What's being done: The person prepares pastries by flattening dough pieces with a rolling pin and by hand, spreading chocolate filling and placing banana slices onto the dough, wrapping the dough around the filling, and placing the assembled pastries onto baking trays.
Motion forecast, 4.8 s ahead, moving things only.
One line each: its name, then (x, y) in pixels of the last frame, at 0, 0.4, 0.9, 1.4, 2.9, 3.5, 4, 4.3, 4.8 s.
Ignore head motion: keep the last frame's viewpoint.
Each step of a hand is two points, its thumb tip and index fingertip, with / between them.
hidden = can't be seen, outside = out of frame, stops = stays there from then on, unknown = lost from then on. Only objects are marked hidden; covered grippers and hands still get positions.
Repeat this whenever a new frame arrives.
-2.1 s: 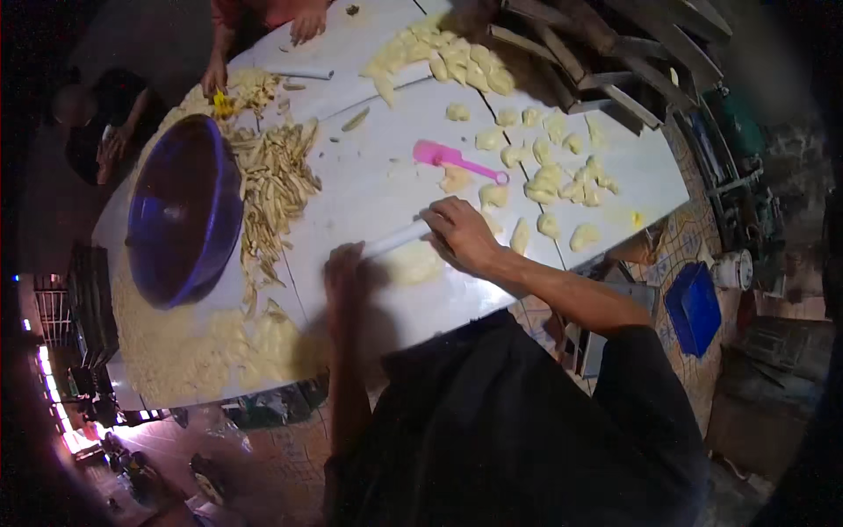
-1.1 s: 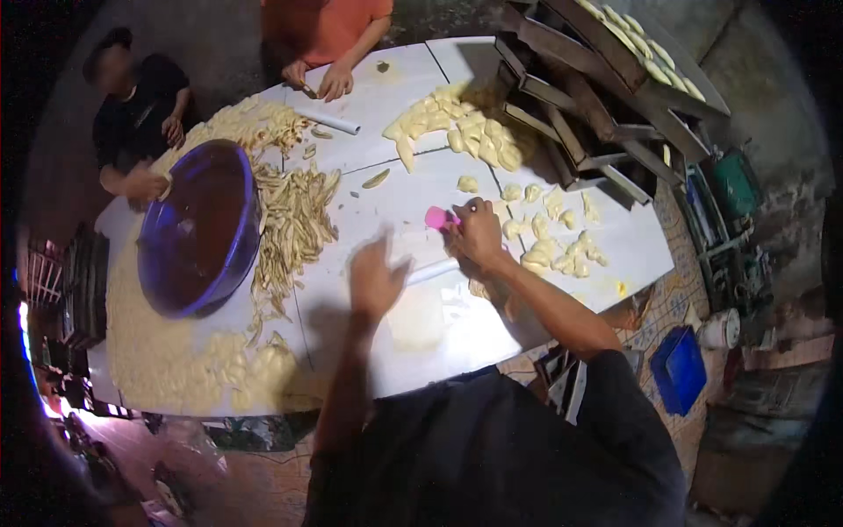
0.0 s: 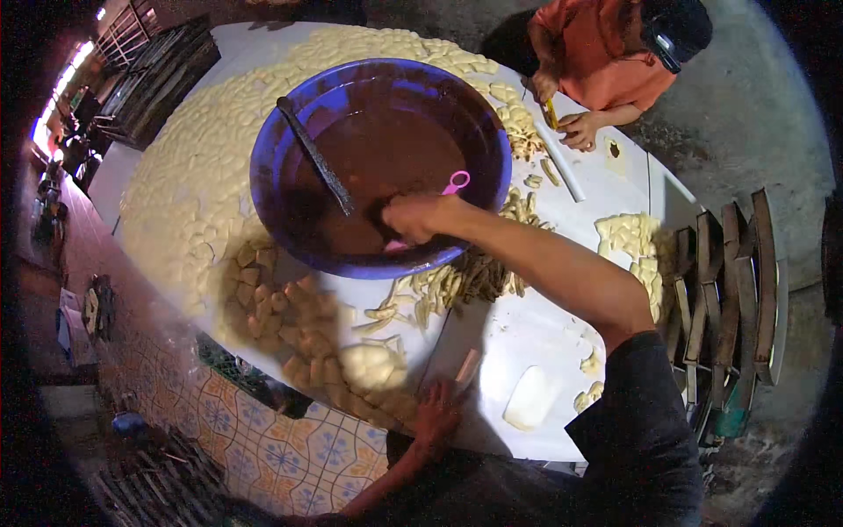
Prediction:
white rolling pin: (464, 373) (459, 376) (455, 370) (457, 372) (429, 389) stops
pink plastic scoop: (428, 213) (463, 263) (535, 418) (573, 380) (522, 279) stops
pale dough piece: (531, 398) (531, 398) (531, 398) (531, 398) (527, 401) (535, 402) (532, 396) (539, 389) (552, 372)
left hand: (458, 411)/(469, 387) (458, 402)/(451, 375) (454, 387)/(457, 368) (453, 389)/(460, 372) (507, 387)/(512, 381) (511, 395)/(515, 392) (503, 396)/(513, 386) (524, 368)/(527, 337) (531, 342)/(536, 310)
right hand: (396, 235)/(400, 230) (472, 255)/(461, 263) (522, 425)/(528, 405) (577, 378)/(567, 359) (529, 398)/(533, 391) (533, 406)/(535, 397) (530, 402)/(536, 394) (525, 380)/(549, 359) (559, 349)/(571, 331)

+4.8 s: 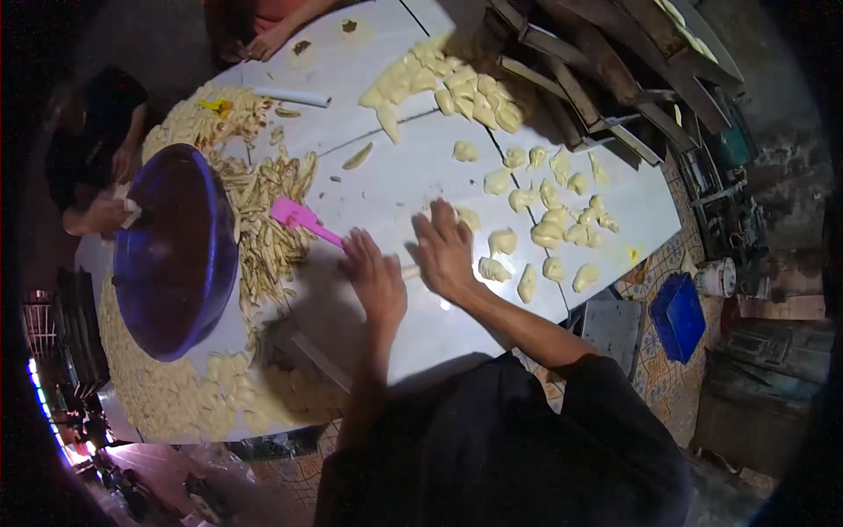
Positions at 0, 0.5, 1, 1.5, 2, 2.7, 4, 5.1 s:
white rolling pin: (320, 362) (320, 362) (320, 362) (320, 362) (320, 362) (320, 362) (423, 280) (353, 320)
pink plastic scoop: (308, 223) (308, 223) (308, 223) (308, 223) (308, 223) (308, 223) (308, 223) (282, 190)
pale dough piece: (411, 273) (438, 345) (446, 361) stops
pale dough piece: (494, 269) (494, 269) (476, 285) (415, 319) (429, 321) (445, 332) (435, 312) (435, 312)
left hand: (391, 255)/(363, 228) (423, 350)/(418, 327) (415, 363)/(390, 341) (402, 315)/(391, 305) (423, 317)/(383, 295) (474, 340)/(428, 300) (385, 242)/(359, 217) (384, 340)/(360, 313)
right hand: (416, 241)/(421, 211) (463, 339)/(446, 327) (470, 281)/(464, 265) (427, 315)/(422, 295) (431, 309)/(423, 297) (456, 325)/(439, 300) (439, 258)/(434, 237) (317, 188)/(284, 181)

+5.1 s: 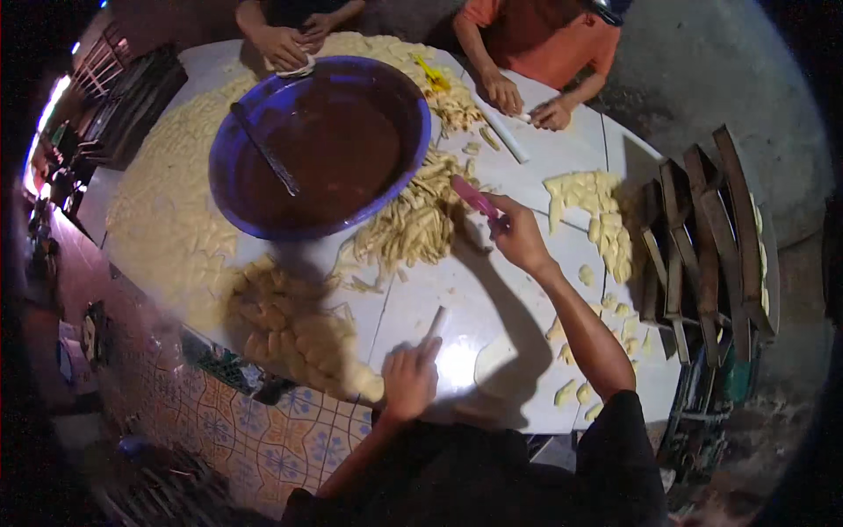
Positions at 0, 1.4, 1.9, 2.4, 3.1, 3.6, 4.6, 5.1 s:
white rolling pin: (431, 336) (432, 342) (426, 341) (420, 348) (420, 367) stops
pink plastic scoop: (482, 204) (503, 385) (499, 282) (449, 235) stops
pale dough piece: (501, 369) (501, 369) (501, 369) (501, 369) (501, 369) (496, 363) (509, 339) (478, 404)
banana slice: hidden hidden hidden (356, 281) (493, 371) hidden hidden hidden
left hand: (432, 367)/(437, 334) (422, 356)/(427, 325) (424, 367)/(423, 334) (427, 367)/(427, 337) (475, 378)/(485, 363) (478, 358)/(487, 351) (492, 334)/(509, 304) (452, 417)/(465, 394)
right hand: (495, 222)/(476, 195) (494, 405)/(504, 381) (503, 281)/(492, 267) (365, 289)/(359, 277) (507, 376)/(511, 365) (507, 368)/(504, 358) (526, 341)/(531, 326) (506, 417)/(502, 390)

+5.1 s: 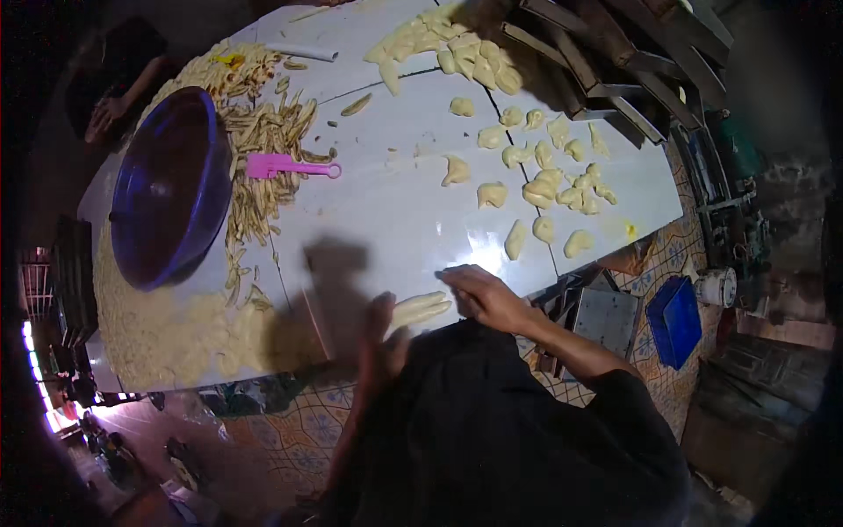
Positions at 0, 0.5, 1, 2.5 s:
pale dough piece: (424, 315) (501, 259) (606, 173) (551, 370)
pale dough piece: (418, 303) (501, 247) (614, 166) (555, 366)
metal baking tray: (605, 323) (605, 323) (605, 323) (590, 333)
left hand: (407, 329)/(401, 300) (381, 295)/(382, 278) (402, 237)/(404, 231) (491, 354)/(486, 346)
right hand: (467, 300)/(443, 274) (402, 318)/(388, 301) (605, 169)/(574, 144) (553, 381)/(553, 381)

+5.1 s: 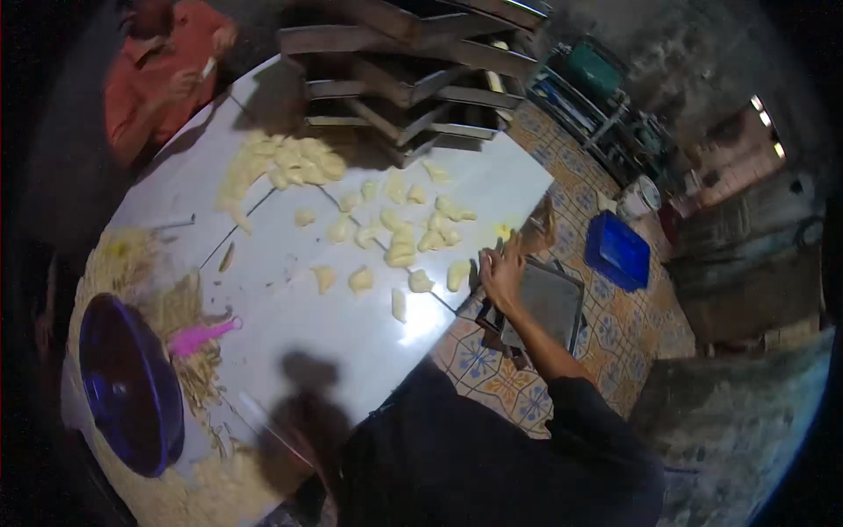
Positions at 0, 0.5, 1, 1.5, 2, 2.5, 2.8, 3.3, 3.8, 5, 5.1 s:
white rolling pin: (273, 428) (273, 428) (273, 428) (273, 428) (273, 428) (288, 416) (328, 357) (311, 335) (275, 333) (295, 386) (292, 399)
pink plastic scoop: (203, 336) (203, 336) (203, 336) (203, 336) (203, 336) (203, 336) (203, 336) (203, 336) (197, 316) (155, 369) (188, 364)
pale dough piece: (399, 304) (399, 304) (394, 302) (349, 356) (359, 369) (336, 352) stops
left hand: (306, 389)/(299, 380) (290, 441)/(292, 435) (312, 416)/(315, 411) (351, 361)/(346, 352) (381, 364)/(333, 341) (312, 408)/(283, 401) (333, 374)/(325, 355) (288, 313)/(255, 303) (311, 338)/(283, 316) (334, 395)/(305, 383) (328, 401)/(295, 392)
right hand: (482, 257)/(491, 245) (342, 383)/(318, 353) (390, 329)/(379, 310) (348, 353)/(337, 344) (370, 357)/(342, 341) (369, 349)/(346, 333) (361, 343)/(350, 331) (324, 306)/(314, 292) (215, 310)/(210, 301) (161, 359)/(168, 367) (196, 341)/(200, 361)

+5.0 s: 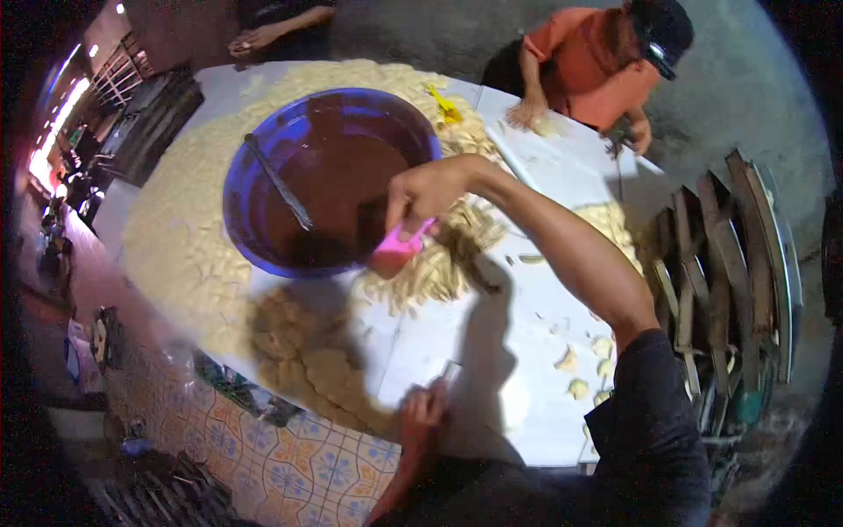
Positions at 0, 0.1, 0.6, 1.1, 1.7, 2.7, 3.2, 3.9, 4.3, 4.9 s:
white rolling pin: (447, 379) (437, 387) (436, 386) (438, 378) (436, 377) (417, 396) stops
pink plastic scoop: (406, 241) (461, 296) (517, 415) (525, 298) (477, 249) stops
pale dough piece: (509, 402) (509, 402) (509, 402) (509, 402) (509, 402) (509, 402) (505, 391) (497, 390) (504, 366) (480, 428)
banana slice: hidden hidden hidden hidden (352, 292) (501, 398) hidden hidden hidden hidden
left hand: (437, 403)/(440, 377) (432, 404)/(429, 375) (427, 391)/(428, 364) (439, 394)/(432, 365) (441, 398)/(434, 368) (490, 396)/(494, 390) (492, 394)/(496, 391) (490, 403)/(485, 375) (500, 354)/(503, 328) (461, 436)/(470, 416)
right hand: (416, 241)/(405, 250) (478, 287)/(454, 298) (510, 429)/(514, 409) (528, 307)/(522, 297) (364, 303)/(353, 289) (515, 406)/(511, 395) (519, 401)/(519, 392) (503, 408)/(522, 383) (527, 367)/(537, 347) (572, 452)/(587, 437)

